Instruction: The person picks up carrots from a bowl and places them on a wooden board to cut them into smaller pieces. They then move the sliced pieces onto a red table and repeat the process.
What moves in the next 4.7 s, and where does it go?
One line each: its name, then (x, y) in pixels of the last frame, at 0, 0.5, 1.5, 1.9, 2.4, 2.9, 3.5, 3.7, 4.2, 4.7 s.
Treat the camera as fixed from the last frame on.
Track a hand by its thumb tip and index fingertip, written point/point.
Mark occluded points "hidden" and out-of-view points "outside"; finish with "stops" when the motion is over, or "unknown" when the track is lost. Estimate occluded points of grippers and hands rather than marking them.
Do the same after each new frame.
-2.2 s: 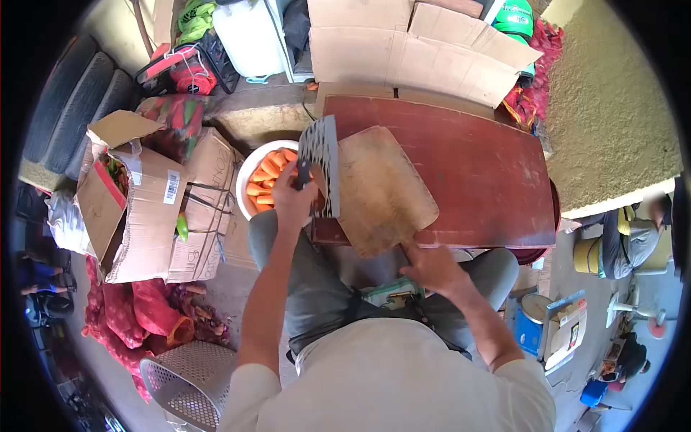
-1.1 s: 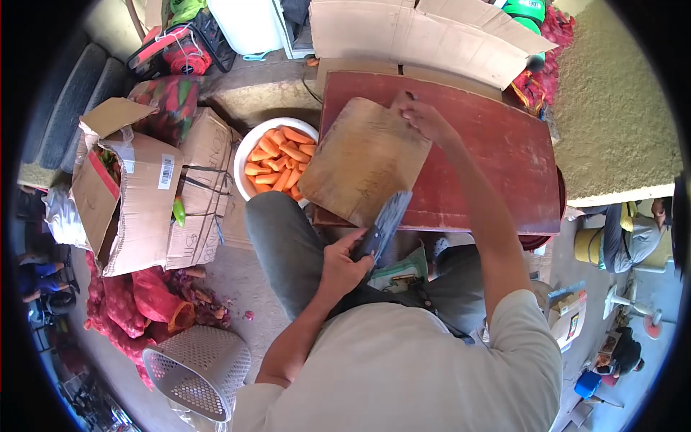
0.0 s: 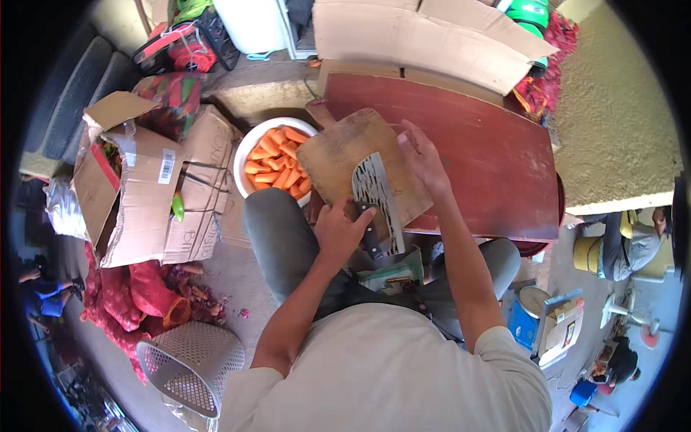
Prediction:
cleaver with patterned blade: (375, 205) (366, 187) (372, 175) (368, 173) (370, 178) (417, 203) (386, 206) (383, 201) (372, 187) (418, 188)
tapered peeled carrot: hidden hidden hidden (255, 147) (239, 145) (371, 193) (368, 184) (368, 181) (369, 178) (375, 179)
left hand: (370, 214)/(350, 201) (263, 168)/(265, 167) (274, 152)/(265, 143) (264, 146)/(253, 147) (242, 142)/(233, 139) (368, 203)/(363, 180) (356, 203)/(355, 183) (357, 200)/(357, 180) (353, 197)/(356, 180) (373, 194)/(366, 171)
right hand: (397, 142)/(403, 124) (366, 240)/(361, 201) (379, 216)/(381, 183) (377, 212)/(378, 182) (379, 212)/(379, 184) (422, 233)/(427, 209) (399, 240)/(400, 212) (396, 233)/(398, 207) (384, 213)/(387, 196) (429, 203)/(422, 199)

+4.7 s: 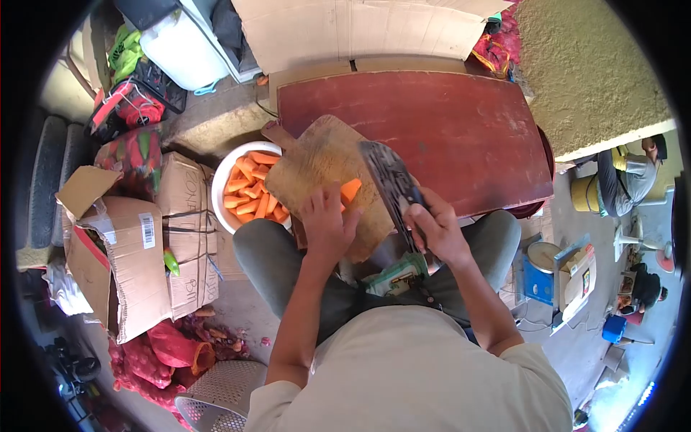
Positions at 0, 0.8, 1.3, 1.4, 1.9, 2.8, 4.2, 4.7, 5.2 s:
cleaver with patterned blade: (395, 192) (450, 194) (352, 189) (350, 187) (348, 187) (405, 209) (416, 198) (425, 206) (392, 214)
tapered peeled carrot: (350, 190) (400, 150) (412, 154) stops
thick peeled carrot: hidden hidden hidden hidden hidden (354, 197) (373, 185) (382, 120) (392, 134)
left hand: (352, 207)/(339, 186) (391, 155)/(396, 132) (240, 201)/(235, 191) (248, 216)/(243, 203) (252, 220)/(249, 212) (345, 217)/(334, 208) (373, 199)/(363, 178) (380, 125)/(377, 111) (390, 141)/(389, 125)
right hand: (410, 206)/(403, 202) (452, 223)/(449, 211) (367, 230)/(357, 199) (366, 230)/(356, 198) (368, 230)/(356, 195) (413, 239)/(415, 210) (427, 231)/(430, 215) (435, 239)/(437, 221) (406, 247)/(410, 227)

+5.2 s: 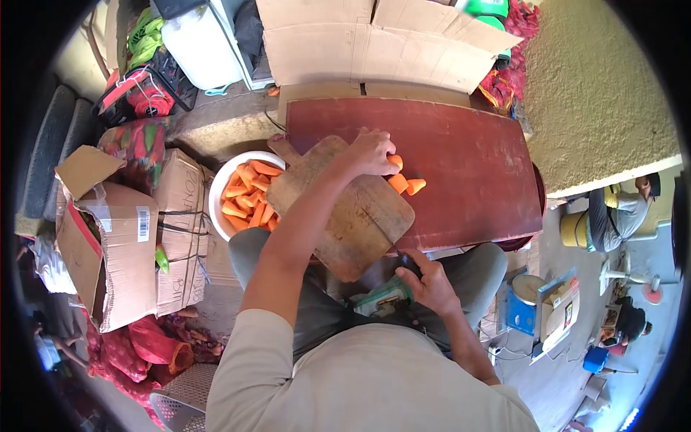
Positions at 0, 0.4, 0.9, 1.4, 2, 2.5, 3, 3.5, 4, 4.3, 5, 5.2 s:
cleaver with patterned blade: (387, 240) (423, 242) (442, 192) (443, 190) (451, 212) (451, 212) (451, 212) (451, 212) (451, 212) (451, 212) (451, 209) (461, 214)
red wooden table: (419, 171) (419, 171) (419, 171) (419, 171) (419, 171) (418, 186) stops
thick peeled carrot: (394, 162) (399, 196) stops
peeled carrot: hidden hidden hidden hidden hidden hidden hidden hidden hidden (253, 202) (347, 236) (342, 240)
left hand: (391, 169)/(392, 153) (352, 161)/(343, 146) (369, 299)/(364, 291) (362, 307)/(361, 301) (282, 225)/(273, 214) (309, 249)/(300, 236) (307, 270)/(299, 265) (240, 203)/(241, 204) (274, 217)/(266, 209) (261, 203)/(253, 198) (351, 248)/(344, 221) (343, 256)/(332, 231)
right hand: (397, 272)/(402, 253) (413, 257)/(422, 235) (442, 222)/(452, 201) (435, 225)/(441, 204) (401, 255)/(391, 252) (434, 251)/(428, 248) (439, 285)/(428, 280) (463, 295)/(471, 274) (463, 294)/(475, 271) (470, 284)/(482, 263) (458, 244)/(463, 226) (470, 239)/(475, 226)

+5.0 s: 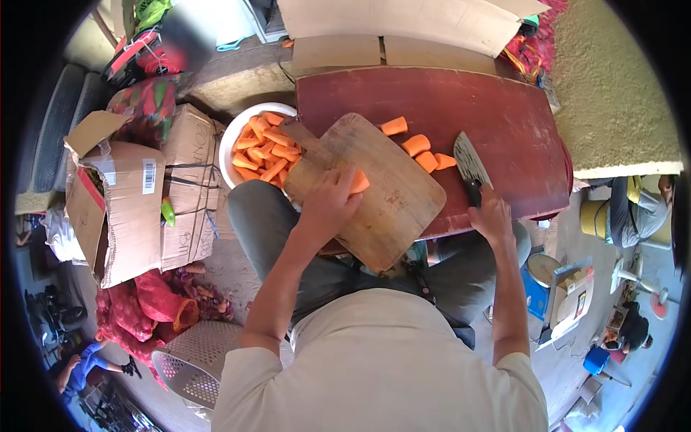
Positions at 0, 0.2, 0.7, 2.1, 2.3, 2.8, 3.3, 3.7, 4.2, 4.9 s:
wooden cutting board: (367, 191) (367, 191) (367, 191) (367, 191) (367, 191) (367, 191) (367, 191) (367, 191) (368, 194) (380, 221)
cleaver with patterned blade: (471, 165) (481, 172) (382, 211) (480, 205) (474, 204) (488, 188) (434, 141) (393, 109) (460, 147) (457, 152)
tapered peeled carrot: (445, 161) (445, 161) (445, 161) (445, 161) (445, 161) (445, 161) (425, 139) (418, 133) (410, 126) (410, 126)
thick peeled carrot: (416, 145) (416, 145) (416, 145) (416, 145) (416, 145) (416, 145) (411, 137) (396, 131) stops
narrow carrot chunk: (394, 126) (394, 126) (394, 126) (394, 126) (394, 126) (394, 126) (394, 126) (376, 118) stops
peeled carrot: (356, 181) (350, 185) (368, 190) (408, 164) (444, 125) (427, 132) (407, 116) (379, 112) (375, 107) (375, 107)
left hand: (360, 196)/(353, 166) (350, 203)/(340, 175) (358, 216)/(358, 203) (409, 180)/(407, 159) (439, 136)/(443, 120) (423, 120)/(410, 88) (397, 135)/(376, 98) (377, 127)/(356, 96) (360, 131)/(339, 108) (358, 166)/(335, 149)
right hand: (476, 204)/(483, 186) (490, 200)/(496, 187) (399, 252)/(401, 217) (480, 227)/(472, 223) (473, 227)/(468, 223) (480, 212)/(481, 209) (434, 162)/(437, 151) (405, 133)/(403, 117) (461, 172)/(467, 153) (456, 184)/(465, 167)

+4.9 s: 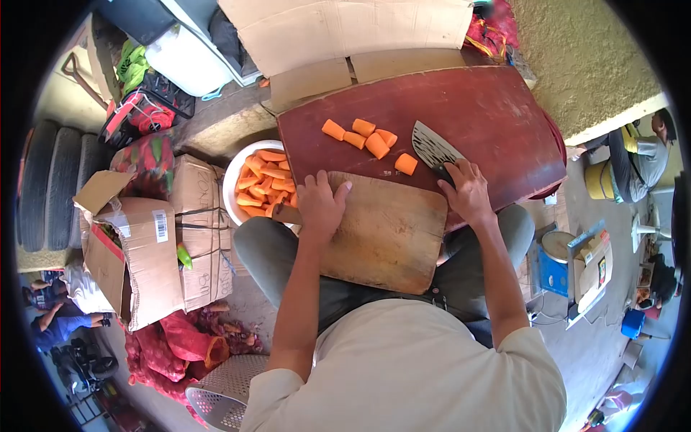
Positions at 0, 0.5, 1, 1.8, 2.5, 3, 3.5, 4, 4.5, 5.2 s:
tapered peeled carrot: (387, 137) (387, 137) (363, 122) (351, 120) stops
thick carrot chunk: (406, 163) (400, 162) (373, 138) (361, 131) stops
thick peeled carrot: (377, 145) (377, 145) (362, 146) (352, 147) stops
narrow carrot chunk: (354, 139) (354, 139) (342, 137) (332, 138) stops
carrot chunk: (334, 130) (334, 130) (320, 125) (313, 130) stops
long peeled carrot with narrow end: hidden hidden hidden hidden hidden hidden (240, 196) (270, 158) (274, 151) (272, 152)
left hand: (347, 186)/(323, 174) (333, 185)/(318, 178) (349, 152)/(330, 121) (317, 146)/(302, 122) (252, 214)/(241, 207) (247, 205)/(248, 192) (246, 201)/(234, 199) (273, 174)/(258, 165) (279, 162)/(269, 164) (278, 161)/(267, 164)
right hand: (443, 182)/(447, 163) (395, 173)/(402, 139) (375, 146)/(365, 121) (455, 191)/(455, 168) (380, 243)/(383, 245) (378, 237)/(382, 242) (379, 238)/(381, 240) (414, 232)/(412, 226) (442, 220)/(440, 209) (200, 344)/(194, 332)

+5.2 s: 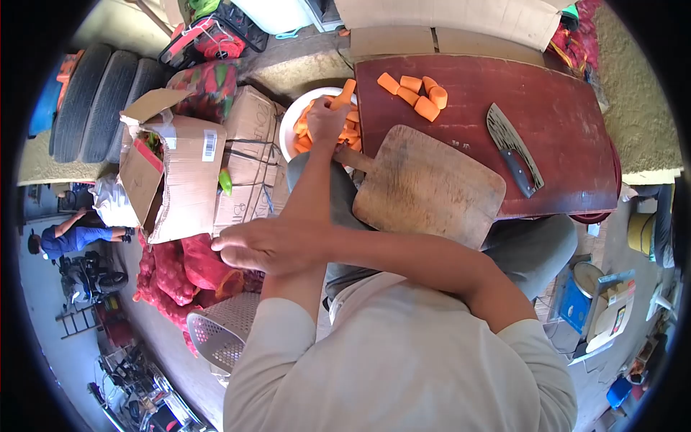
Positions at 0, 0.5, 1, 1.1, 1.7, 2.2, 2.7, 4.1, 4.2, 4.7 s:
cleaver with patterned blade: (513, 148) (513, 148) (513, 148) (513, 148) (509, 137) (439, 185) (426, 193) (483, 178) (491, 175) (480, 176)
long peeled carrot with narrow end: (343, 95) (344, 94) (339, 91) (334, 95) (416, 178) (414, 178) (420, 171) hidden hidden hidden
left hand: (348, 105)/(335, 106) (350, 104)/(336, 103) (343, 102)/(328, 101) (341, 110)/(326, 105) (410, 195)/(403, 171) (411, 196)/(408, 178) (408, 197)/(412, 177) (439, 146)/(438, 141) (442, 143)/(443, 137) (447, 131)/(448, 129)
right hand: (223, 257)/(219, 248) (241, 285)/(237, 288) (355, 274)/(333, 232) (428, 238)/(416, 203) (523, 178)/(521, 146) (453, 221)/(459, 191) (434, 228)/(437, 195) (475, 203)/(478, 194) (480, 203)/(486, 197) (466, 209)/(481, 204)

